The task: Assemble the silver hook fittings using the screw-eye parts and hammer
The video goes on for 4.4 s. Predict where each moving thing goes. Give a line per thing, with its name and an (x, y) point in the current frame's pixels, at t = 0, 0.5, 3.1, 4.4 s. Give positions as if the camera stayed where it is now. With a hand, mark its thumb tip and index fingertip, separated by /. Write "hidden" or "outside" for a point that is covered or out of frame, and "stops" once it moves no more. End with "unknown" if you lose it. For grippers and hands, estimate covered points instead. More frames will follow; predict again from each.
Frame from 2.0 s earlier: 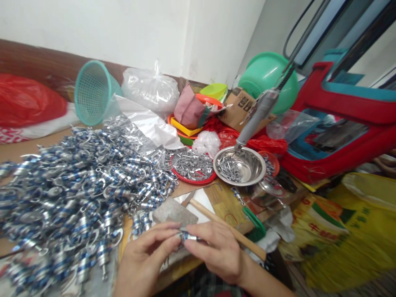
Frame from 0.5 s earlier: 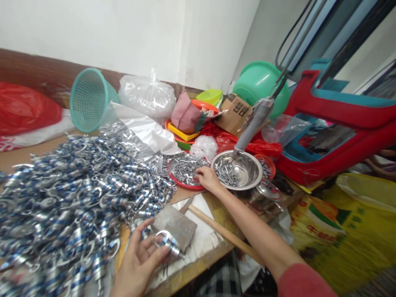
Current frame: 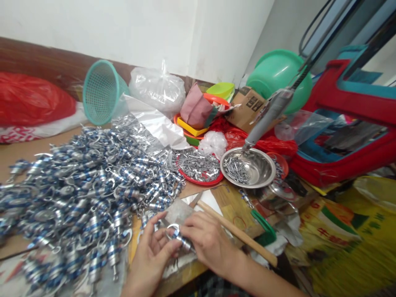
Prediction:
left hand: (179, 234)/(166, 213) (179, 234)/(165, 214) (123, 222)/(102, 209) (179, 237)/(179, 218)
right hand: (186, 231)/(176, 235) (207, 217)/(197, 207) (197, 167)/(198, 163) (189, 230)/(192, 219)

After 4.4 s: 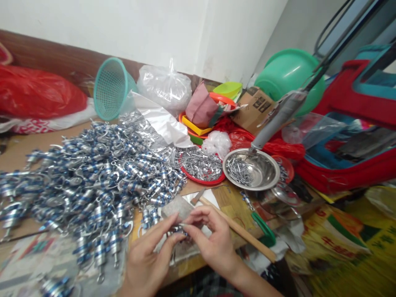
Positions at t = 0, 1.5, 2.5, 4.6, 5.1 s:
silver hook fitting with blue bands: (180, 230) (189, 246) (187, 253) (189, 246) (184, 242)
left hand: (178, 233)/(179, 214) (179, 242)/(180, 243) (185, 243)/(185, 250) (192, 245)/(174, 210) (187, 235)/(170, 209)
right hand: (187, 227)/(191, 216) (204, 263)/(188, 261) (201, 271)/(187, 262) outside (208, 178)/(205, 176)

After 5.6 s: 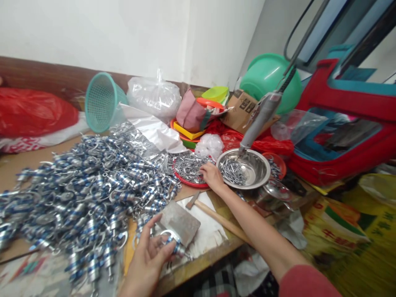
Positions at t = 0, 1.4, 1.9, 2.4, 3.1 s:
right hand: (200, 170)/(198, 171) (186, 235)/(182, 240) (189, 228)/(178, 234) (178, 233)/(173, 232) (213, 217)/(210, 209)

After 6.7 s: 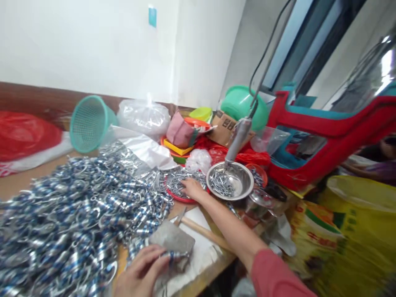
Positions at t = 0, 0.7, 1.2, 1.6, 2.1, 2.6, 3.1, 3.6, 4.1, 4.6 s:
silver hook fitting with blue bands: hidden (167, 250) (173, 250) (175, 250) (170, 258) (174, 255) (174, 260) (168, 259) (165, 262) (165, 257)
right hand: (180, 187)/(181, 183) (173, 235)/(164, 228) (178, 245)/(171, 238) (180, 251)/(174, 242) (184, 271)/(173, 268) (190, 269)/(178, 262) (188, 270)/(177, 266) (178, 264)/(172, 262) (191, 191)/(192, 187) (179, 218)/(176, 222)

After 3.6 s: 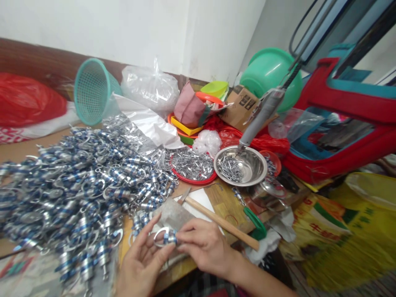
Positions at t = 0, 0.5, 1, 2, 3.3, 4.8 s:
wooden-handled hammer: (218, 220) (218, 220) (218, 220) (218, 220) (225, 235) (221, 219)
left hand: (173, 239)/(159, 216) (168, 235)/(156, 216) (168, 234)/(155, 217) (168, 233)/(155, 217) (169, 235)/(159, 219) (170, 230)/(172, 225)
right hand: (180, 243)/(174, 240) (197, 174)/(198, 169) (183, 199)/(180, 202) (209, 175)/(204, 175) (209, 229)/(192, 213) (179, 238)/(176, 225)

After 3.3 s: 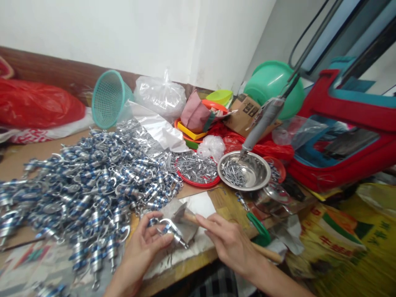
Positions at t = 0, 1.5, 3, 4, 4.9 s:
wooden-handled hammer: (228, 236) (223, 220) stops
silver hook fitting with blue bands: hidden (185, 226) (176, 237) (170, 231) (174, 233)
left hand: (174, 231)/(164, 217) (175, 226)/(177, 221) (179, 235)/(168, 216) (176, 235)/(162, 223) (175, 236)/(164, 221)
right hand: (212, 229)/(196, 212) (184, 233)/(181, 220) (193, 174)/(194, 171) (177, 238)/(174, 240) (177, 255)/(172, 245)

